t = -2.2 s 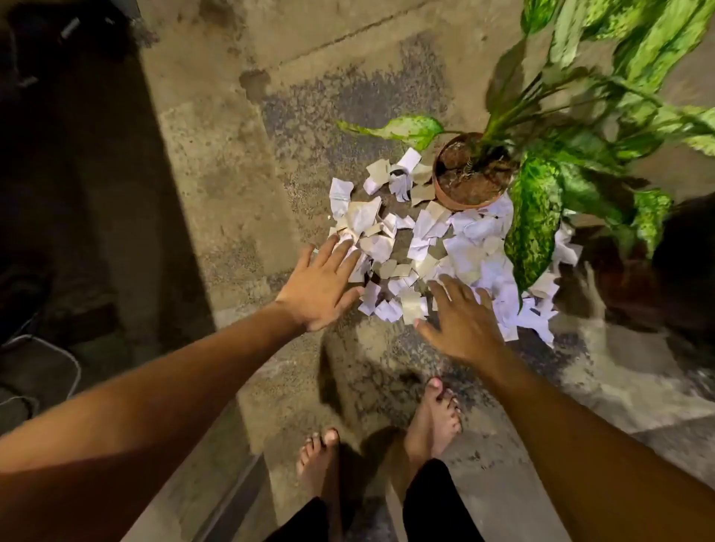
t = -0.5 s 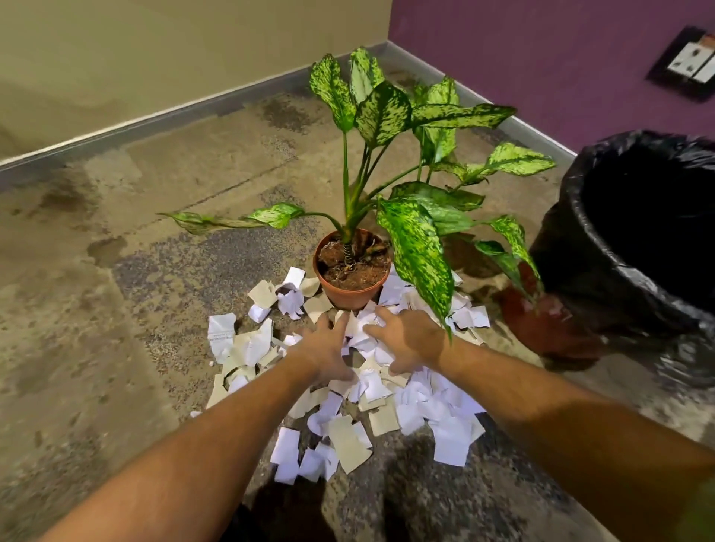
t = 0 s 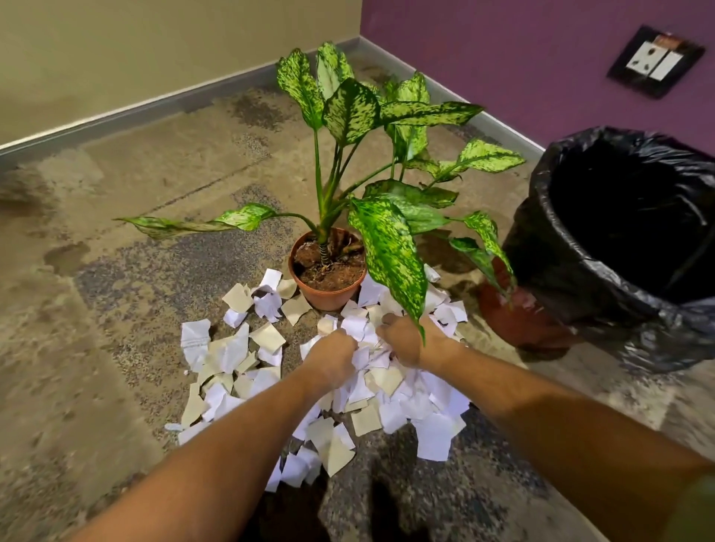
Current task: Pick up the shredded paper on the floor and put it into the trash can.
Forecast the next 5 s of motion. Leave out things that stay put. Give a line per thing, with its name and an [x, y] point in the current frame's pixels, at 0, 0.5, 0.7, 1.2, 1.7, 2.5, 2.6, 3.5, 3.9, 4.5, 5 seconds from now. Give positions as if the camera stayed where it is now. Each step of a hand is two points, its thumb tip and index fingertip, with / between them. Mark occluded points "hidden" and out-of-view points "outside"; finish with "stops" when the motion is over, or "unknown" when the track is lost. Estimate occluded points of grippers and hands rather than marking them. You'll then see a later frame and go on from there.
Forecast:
pile of shredded paper: [352, 374] [392, 378] [392, 378] [392, 378] [392, 378] [392, 378] [392, 378] [391, 375] [402, 379] [419, 393] [574, 416]
handful of paper scraps: [365, 341] [418, 327] [459, 314] [672, 229] [662, 243] hidden hidden hidden hidden hidden hidden
handful of paper scraps: hidden hidden hidden hidden hidden hidden hidden [420, 353] [426, 350] [443, 348] [624, 246]
left hand: [343, 363]/[347, 355] [404, 341]/[384, 336] [451, 315]/[441, 321] [642, 213]/[623, 236] [645, 223]/[663, 195] [461, 375]/[475, 350] [428, 371]/[439, 336] [396, 361]/[410, 346] [410, 348]/[418, 341] [426, 357]/[433, 338] [605, 252]/[623, 211]
right hand: [399, 346]/[387, 335] [467, 313]/[449, 313] [501, 306]/[479, 301] [703, 224]/[679, 201] [703, 244]/[682, 193] [479, 368]/[471, 336] [450, 381]/[450, 332] [448, 364]/[435, 358] [456, 375]/[436, 346] [477, 369]/[457, 360] [684, 239]/[658, 232]

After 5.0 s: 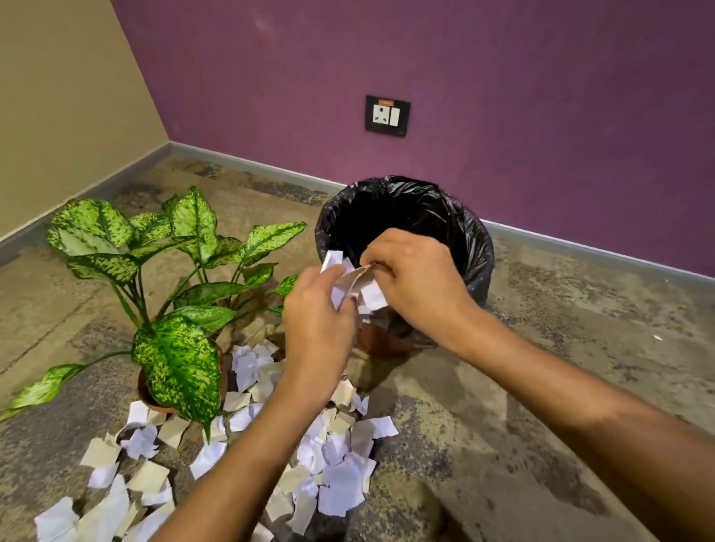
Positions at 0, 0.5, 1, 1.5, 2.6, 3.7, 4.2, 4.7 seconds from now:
pile of shredded paper: [318, 447] [318, 447] [318, 447] [291, 444] [295, 447] [317, 436] stops
handful of paper scraps: [353, 284] [387, 248] hidden hidden hidden hidden hidden hidden
handful of paper scraps: hidden hidden hidden hidden [314, 419] [382, 238] hidden hidden
left hand: [347, 291]/[344, 260] [382, 244]/[380, 214] [370, 319]/[371, 281] [305, 464]/[292, 405] [300, 432]/[310, 409] [358, 227]/[363, 207] [381, 260]/[379, 212] [301, 466]/[302, 466]
right hand: [380, 267]/[365, 268] [405, 239]/[393, 221] [373, 295]/[357, 278] [338, 463]/[327, 397] [354, 426]/[330, 409] [416, 214]/[405, 219] [409, 210]/[409, 193] [276, 414]/[290, 420]

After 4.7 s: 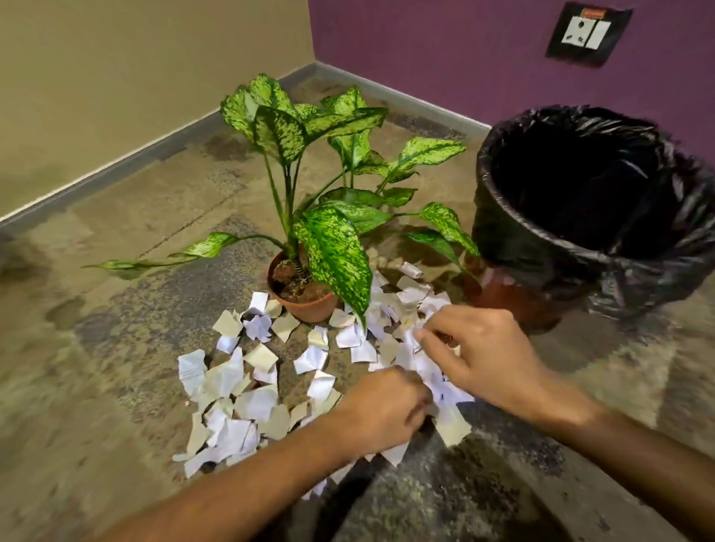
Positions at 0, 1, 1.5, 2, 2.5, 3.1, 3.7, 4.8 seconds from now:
pile of shredded paper: [335, 369] [292, 387] [338, 384] [365, 386] [387, 367] [416, 346] [425, 334] [437, 319]
left hand: [413, 398]/[411, 399] [243, 416]/[179, 365] [300, 418]/[254, 364] [358, 372]/[338, 328] [236, 408]/[210, 389] [397, 356]/[384, 329] [391, 434]/[368, 376] [429, 400]/[398, 329]
right hand: [414, 335]/[423, 347] [225, 355]/[229, 319] [268, 396]/[259, 362] [360, 349]/[362, 321] [270, 508]/[251, 446] [393, 359]/[390, 336] [417, 445]/[401, 407] [454, 396]/[444, 338]

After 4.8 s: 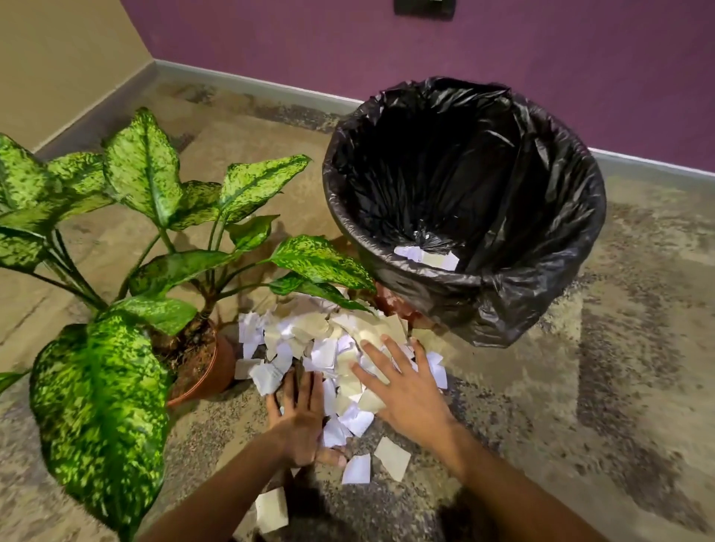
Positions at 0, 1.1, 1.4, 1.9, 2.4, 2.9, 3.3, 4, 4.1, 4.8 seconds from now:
pile of shredded paper: [341, 358] [317, 362] [328, 366] [332, 358] [332, 359] [292, 392] stops
handful of paper scraps: hidden hidden hidden [337, 397] [350, 383] [421, 217] [444, 169] hidden hidden hidden
left hand: [354, 454]/[309, 372] [306, 441]/[297, 369] [277, 498]/[269, 433] [336, 441]/[318, 365] [339, 385]/[337, 378] [367, 313]/[363, 307] [423, 202]/[424, 195] [444, 295]/[468, 227] [420, 385]/[453, 345] [294, 458]/[243, 383]
right hand: [385, 426]/[360, 367] [371, 410]/[351, 343] [378, 474]/[391, 376] [364, 428]/[351, 369] [391, 400]/[373, 383] [458, 251]/[445, 217] [462, 196]/[468, 171] [496, 190]/[495, 116] [465, 205]/[460, 149] [360, 485]/[335, 396]

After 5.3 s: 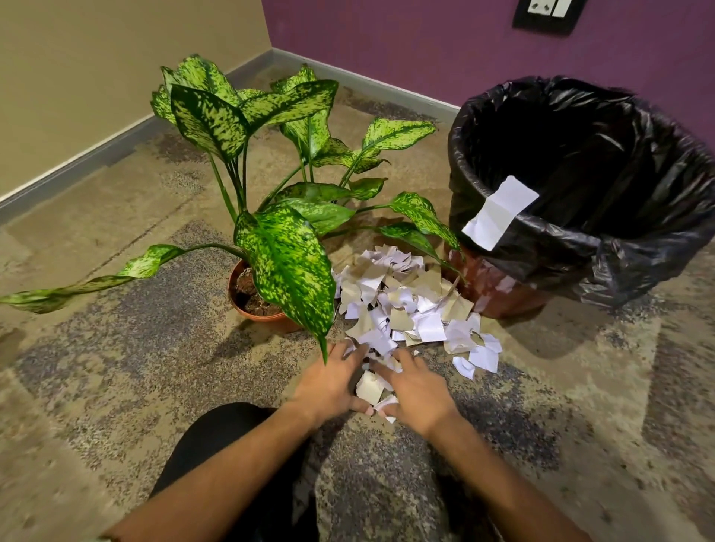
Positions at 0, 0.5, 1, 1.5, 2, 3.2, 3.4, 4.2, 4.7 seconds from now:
pile of shredded paper: [404, 307] [404, 307] [404, 307] [404, 307] [404, 307] [401, 304] [400, 301] [395, 326] [405, 329]
handful of paper scraps: [375, 389] [387, 378] [517, 233] [566, 155] hidden hidden hidden hidden hidden
left hand: [368, 406]/[368, 340] [364, 378]/[375, 368] [470, 272]/[486, 255] [517, 177]/[554, 123] [457, 292]/[476, 241] [397, 315]/[372, 274] [408, 342]/[397, 283] [374, 383]/[367, 323] [374, 344]/[384, 321]
right hand: [383, 409]/[373, 360] [420, 389]/[399, 373] [526, 240]/[512, 217] [570, 153]/[582, 107] [480, 231]/[484, 189] [418, 358]/[438, 291] [402, 368]/[405, 307] [424, 373]/[423, 316] [455, 354]/[443, 352]

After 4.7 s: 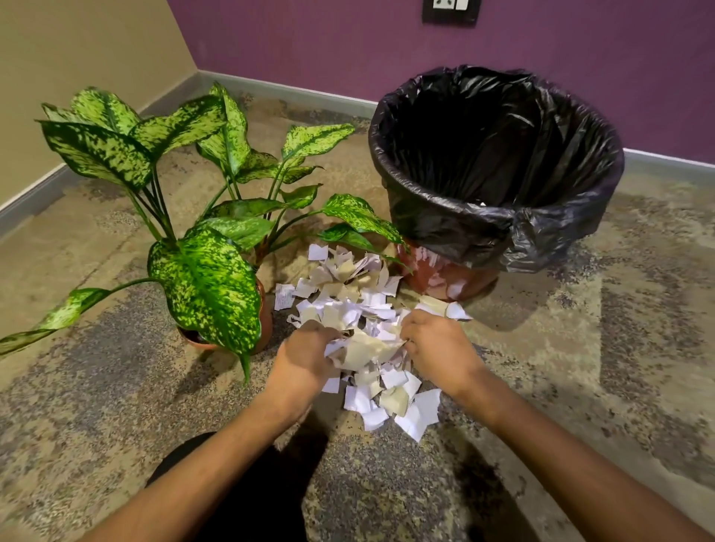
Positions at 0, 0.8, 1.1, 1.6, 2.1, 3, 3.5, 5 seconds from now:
pile of shredded paper: [360, 330] [396, 352] [396, 352] [396, 352] [396, 352] [359, 322] [360, 333] [347, 324]
handful of paper scraps: [366, 341] [421, 273] [473, 147] [497, 131] hidden hidden hidden hidden
left hand: [334, 351]/[342, 326] [358, 278]/[363, 255] [433, 179]/[420, 153] [493, 135]/[460, 87] [518, 212]/[503, 186] [360, 371]/[360, 326] [345, 349]/[347, 338] [440, 224]/[455, 196]
right hand: [414, 345]/[403, 345] [478, 274]/[475, 276] [512, 164]/[513, 159] [531, 134]/[518, 98] [492, 230]/[479, 213] [388, 378]/[374, 323] [429, 356]/[402, 342] [485, 208]/[468, 195]

